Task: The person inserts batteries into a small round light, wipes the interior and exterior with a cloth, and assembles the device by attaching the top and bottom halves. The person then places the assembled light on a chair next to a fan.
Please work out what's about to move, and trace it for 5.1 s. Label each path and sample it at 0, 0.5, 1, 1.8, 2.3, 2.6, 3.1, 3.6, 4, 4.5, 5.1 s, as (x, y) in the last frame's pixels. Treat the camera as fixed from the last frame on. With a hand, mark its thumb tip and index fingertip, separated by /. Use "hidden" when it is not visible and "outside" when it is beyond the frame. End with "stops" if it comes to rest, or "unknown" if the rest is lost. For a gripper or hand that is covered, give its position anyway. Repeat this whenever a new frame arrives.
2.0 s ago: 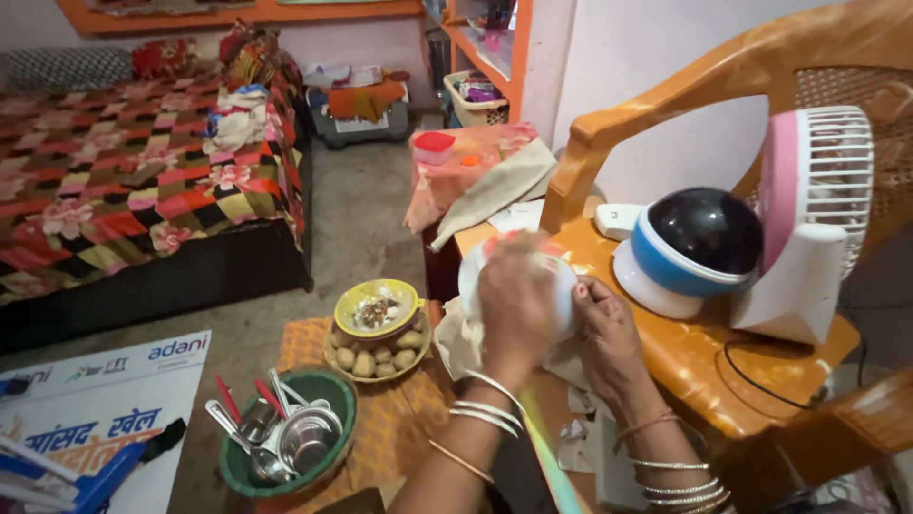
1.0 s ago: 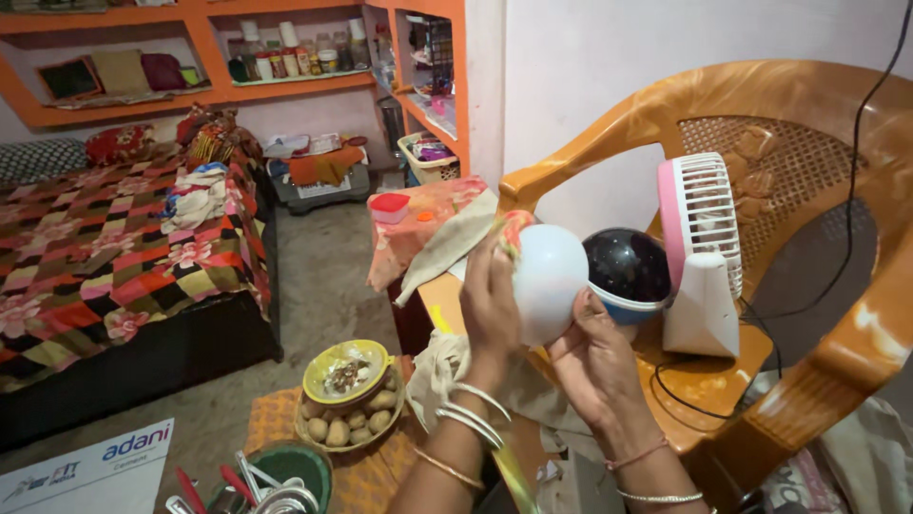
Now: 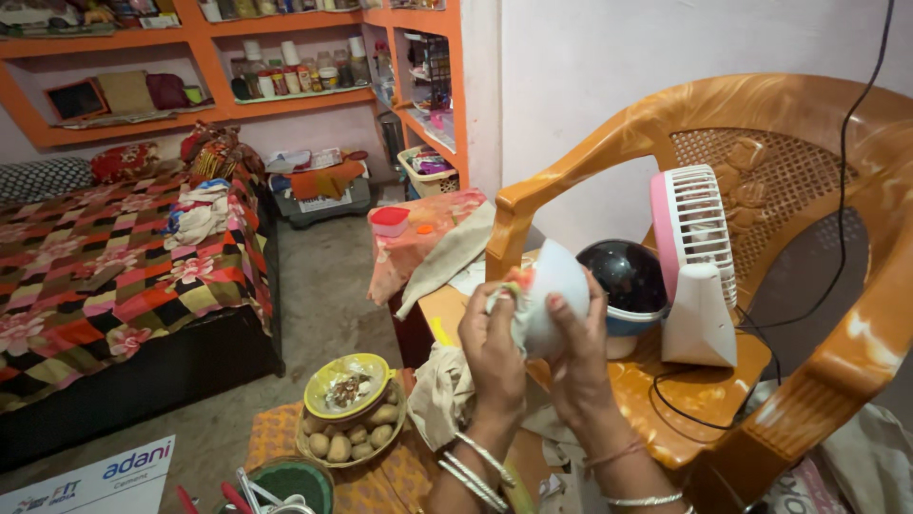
white translucent dome cover: (556, 297) (543, 304) (552, 298) (570, 303) (591, 303) (558, 320) (542, 309) (553, 297) (567, 306) (576, 288) (578, 293)
small patterned wiping cloth: (514, 300) (552, 283) (596, 291) (603, 321) (590, 325) (558, 311) (580, 329) (559, 332) (544, 307) (573, 295) (592, 336)
left hand: (499, 287)/(512, 277) (586, 313)/(579, 287) (627, 340)/(607, 344) (647, 393)/(590, 278) (608, 336)/(586, 299) (587, 324)/(564, 290) (590, 351)/(582, 321) (596, 361)/(585, 325) (600, 379)/(564, 304) (635, 370)/(574, 302) (598, 357)/(596, 351)
right hand: (562, 300)/(574, 268) (602, 320)/(554, 288) (644, 276)/(582, 266) (640, 288)/(595, 280) (663, 267)/(595, 257) (603, 320)/(569, 297) (614, 303)/(566, 288) (627, 288)/(564, 281) (638, 277)/(570, 266) (651, 268)/(576, 252) (643, 276)/(579, 262)

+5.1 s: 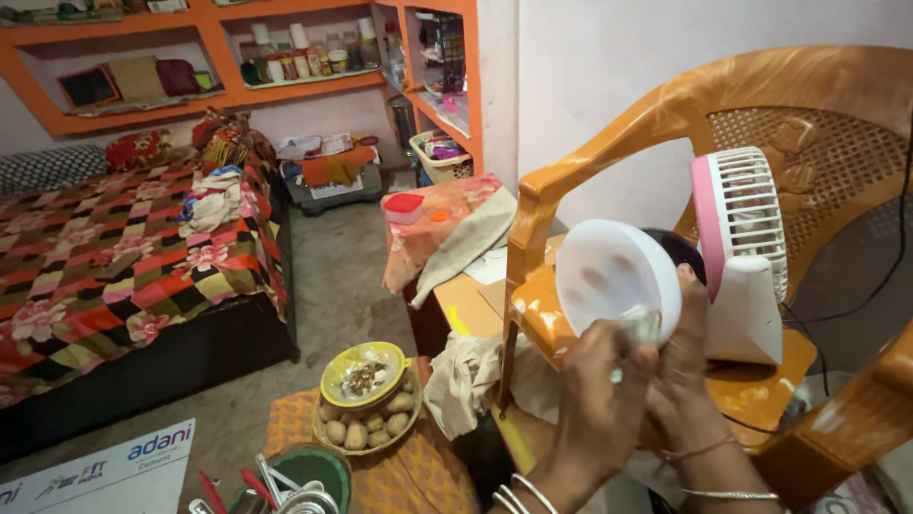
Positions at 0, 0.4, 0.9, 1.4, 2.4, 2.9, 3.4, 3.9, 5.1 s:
white translucent dome cover: (616, 286) (701, 260) (714, 243) (656, 257) (616, 270) (616, 272) (615, 268) (624, 276) (601, 280)
small patterned wiping cloth: (636, 333) (548, 307) (608, 308) (631, 310) (563, 327) (565, 326) (564, 326) (567, 334) (577, 268)
blue and white lamp base with black globe: (679, 257) (679, 257) (643, 279) (652, 290) (597, 316) (596, 317) (597, 311) (611, 325) (684, 312)
pink and white table fan: (739, 253) (739, 253) (789, 241) (774, 251) stops
left hand: (646, 356)/(638, 348) (544, 292)/(551, 280) (657, 336)/(573, 235) (669, 330)/(595, 241) (605, 350)/(565, 273) (606, 349)/(567, 274) (606, 348)/(566, 274) (607, 349)/(565, 274) (634, 288)/(545, 259)
right hand: (692, 267)/(616, 252) (781, 247)/(717, 200) (736, 229)/(735, 198) (628, 256)/(683, 225) (596, 278)/(614, 226) (599, 286)/(616, 227) (594, 271)/(645, 217) (624, 288)/(690, 244) (570, 345)/(678, 248)

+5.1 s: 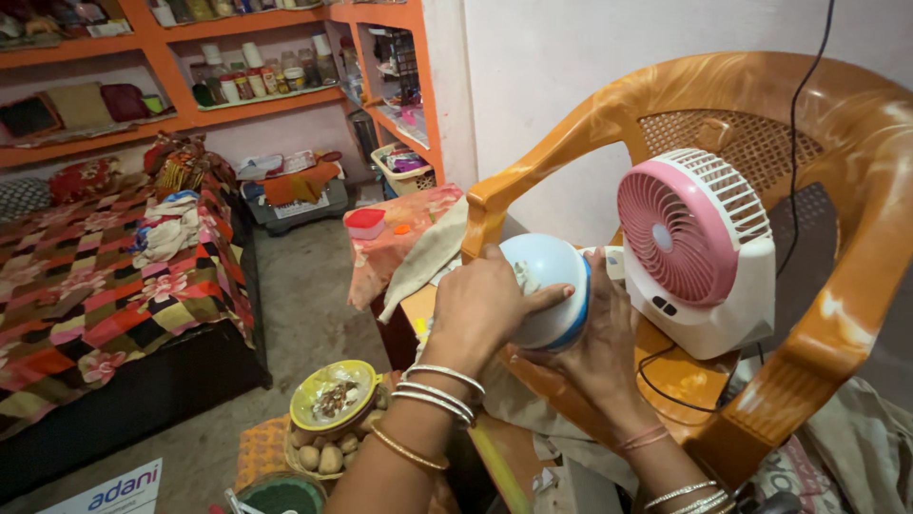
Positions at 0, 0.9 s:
white translucent dome cover: (542, 288) (573, 281)
small patterned wiping cloth: (519, 278) (524, 240)
blue and white lamp base with black globe: (573, 323) (558, 340)
left hand: (571, 294)/(490, 272) (539, 220)/(522, 211)
right hand: (519, 353)/(607, 254) (542, 335)/(627, 258)

